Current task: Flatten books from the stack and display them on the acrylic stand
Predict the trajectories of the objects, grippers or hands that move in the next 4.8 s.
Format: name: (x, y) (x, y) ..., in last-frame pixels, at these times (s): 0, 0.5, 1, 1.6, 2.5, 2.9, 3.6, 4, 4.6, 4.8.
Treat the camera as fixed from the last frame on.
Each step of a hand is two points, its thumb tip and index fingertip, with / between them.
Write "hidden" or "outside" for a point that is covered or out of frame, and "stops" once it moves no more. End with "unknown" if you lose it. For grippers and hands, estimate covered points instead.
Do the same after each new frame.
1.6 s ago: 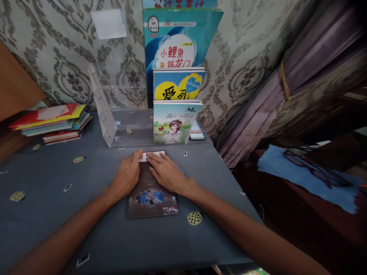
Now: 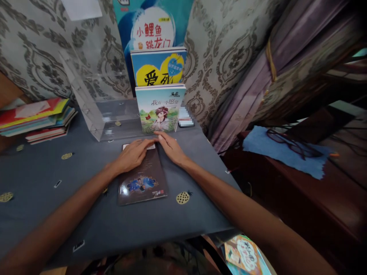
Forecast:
blue illustrated paperback with dark brown back cover: (142, 172) (142, 171) (142, 170) (142, 170) (142, 171) (139, 173) (142, 181) (147, 220) (139, 150) (143, 165)
left hand: (146, 149)/(155, 143) (148, 171)/(162, 167) (149, 197)/(171, 196) (117, 152)/(125, 145) (110, 213)/(125, 200) (113, 212)/(125, 201) (126, 232)/(132, 197) (108, 259)/(135, 249) (121, 140)/(127, 137) (129, 149)/(130, 146)
right hand: (159, 136)/(152, 132) (156, 138)/(150, 140) (156, 139)/(150, 143) (155, 140)/(150, 142) (153, 146)/(148, 144) (164, 184)/(155, 177) (162, 231)/(155, 202) (184, 254)/(162, 248) (156, 146)/(155, 145) (156, 152)/(158, 156)

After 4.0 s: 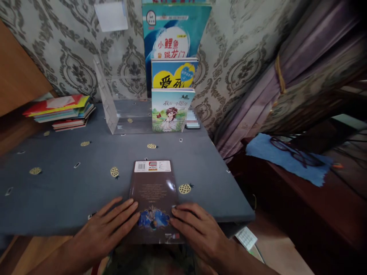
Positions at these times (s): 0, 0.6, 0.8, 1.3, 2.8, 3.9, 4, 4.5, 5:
blue illustrated paperback with dark brown back cover: (153, 199) (151, 141) (152, 156) (155, 163) stops
left hand: (118, 226)/(142, 220) (137, 130)/(141, 129) (141, 140)/(142, 139) (141, 147)/(143, 146) (161, 149)/(169, 148) (165, 193)/(171, 196) (167, 196)/(172, 196) (143, 203)/(153, 201) (129, 186)/(142, 183)
right hand: (184, 230)/(165, 219) (166, 139)/(164, 138) (165, 145)/(166, 149) (156, 154)/(153, 153) (173, 140)/(167, 136) (166, 161)/(158, 153) (169, 170)/(160, 160) (169, 183)/(162, 166) (169, 183)/(162, 168)

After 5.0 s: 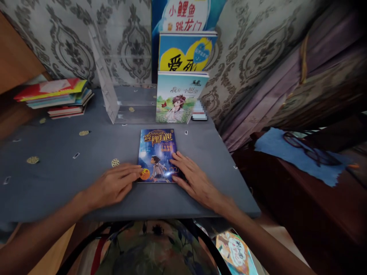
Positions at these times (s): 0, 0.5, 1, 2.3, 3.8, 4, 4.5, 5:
blue illustrated paperback with dark brown back cover: (158, 155) (158, 155) (158, 155) (158, 150) (158, 145) (156, 146) (146, 144) (142, 146)
left hand: (132, 180)/(145, 177) (139, 135)/(145, 135) (142, 173)/(156, 173) (158, 176)/(165, 162) (162, 172)/(166, 162) (162, 174)/(167, 162) (152, 168)/(143, 165) (163, 156)/(158, 150)
right hand: (173, 177)/(167, 161) (173, 176)/(167, 163) (173, 176)/(167, 162) (169, 138)/(163, 133) (163, 168)/(164, 160) (164, 156)/(163, 141) (168, 147)/(167, 142) (172, 143)/(171, 152)

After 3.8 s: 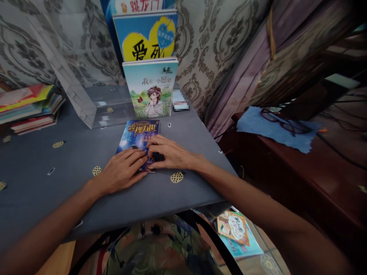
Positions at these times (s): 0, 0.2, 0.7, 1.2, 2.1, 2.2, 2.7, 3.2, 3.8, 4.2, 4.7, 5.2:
blue illustrated paperback with dark brown back cover: (138, 144) (137, 145) (126, 145) (122, 148) (124, 147) (124, 147) (123, 149) (133, 156) (133, 156) (131, 156) (128, 157) (131, 151)
left hand: (146, 171)/(150, 160) (147, 174)/(151, 160) (134, 170)/(127, 168) (146, 155)/(141, 149) (145, 155)/(141, 149) (145, 156)/(141, 149) (130, 136)/(127, 130) (131, 137)/(132, 128) (130, 137)/(133, 130) (128, 138)/(132, 130) (123, 135)/(126, 131) (121, 130)/(123, 127)
right hand: (148, 167)/(148, 158) (148, 154)/(145, 139) (151, 144)/(150, 139) (152, 139)/(155, 148) (154, 142)/(152, 148) (153, 146)/(153, 151) (154, 150)/(150, 148) (157, 139)/(155, 136) (146, 158)/(151, 142) (130, 189)/(141, 163) (141, 175)/(143, 162) (149, 149)/(152, 131)

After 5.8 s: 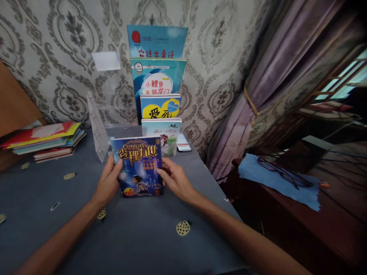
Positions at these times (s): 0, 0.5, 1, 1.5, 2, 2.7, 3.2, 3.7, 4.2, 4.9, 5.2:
blue illustrated paperback with dark brown back cover: (139, 167) (143, 170) (140, 175) (143, 171) (148, 162) (159, 133) (161, 133) (161, 132) (163, 133) (160, 137) (160, 138)
left hand: (124, 159)/(125, 151) (139, 177)/(134, 172) (139, 179)/(135, 176) (141, 175)/(141, 170) (146, 166)/(140, 162) (150, 142)/(139, 149) (148, 143)/(142, 147) unknown
right hand: (156, 168)/(152, 165) (162, 177)/(159, 165) (163, 179)/(162, 161) (167, 173)/(163, 161) (170, 166)/(165, 154) (177, 139)/(178, 124) (175, 140)/(175, 129) (175, 140)/(174, 132) (177, 135)/(179, 122) (177, 132)/(180, 116) (175, 134)/(176, 120)

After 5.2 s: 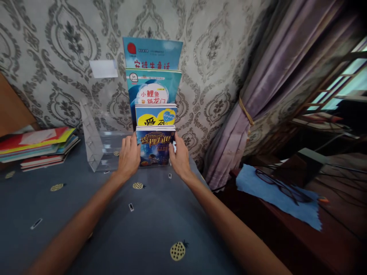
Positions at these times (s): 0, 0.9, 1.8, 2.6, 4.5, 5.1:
left hand: (139, 144)/(139, 133) (138, 147)/(137, 134) (125, 197)/(131, 194) (122, 195)/(125, 196) (58, 138)/(52, 140) (33, 129)/(37, 127)
right hand: (171, 144)/(171, 130) (172, 150)/(174, 135) (134, 211)/(133, 215) (135, 211)/(134, 216) (136, 208)/(136, 217) (159, 169)/(158, 172)

